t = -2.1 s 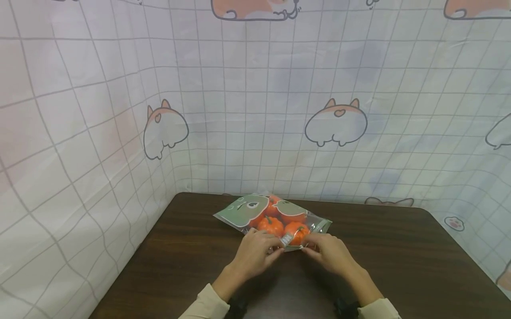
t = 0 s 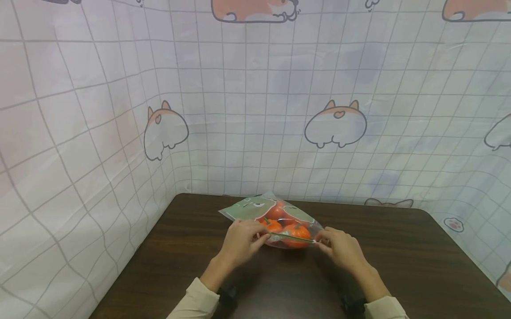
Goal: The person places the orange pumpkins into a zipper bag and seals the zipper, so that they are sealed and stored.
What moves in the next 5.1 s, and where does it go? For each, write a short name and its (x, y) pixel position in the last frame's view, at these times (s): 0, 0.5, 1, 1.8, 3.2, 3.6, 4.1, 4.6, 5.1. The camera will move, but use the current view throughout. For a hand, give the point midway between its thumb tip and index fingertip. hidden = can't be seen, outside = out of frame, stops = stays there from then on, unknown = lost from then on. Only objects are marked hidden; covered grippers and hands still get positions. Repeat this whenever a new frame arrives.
left hand: (269, 233) (265, 230) (262, 228) (257, 223) (253, 220) (253, 220) (254, 221) (262, 229) (277, 243)
right hand: (312, 241) (316, 240) (319, 240) stops

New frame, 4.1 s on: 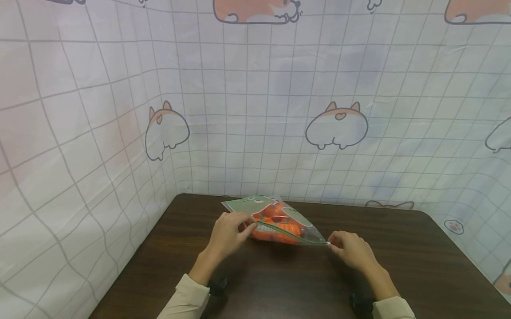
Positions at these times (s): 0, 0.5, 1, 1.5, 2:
clear zipper bag with green cartoon print containing orange pumpkins: (275, 221) (276, 223) (276, 225) (276, 230) (276, 237)
left hand: (255, 222) (263, 231) (277, 244) (288, 266) (298, 283)

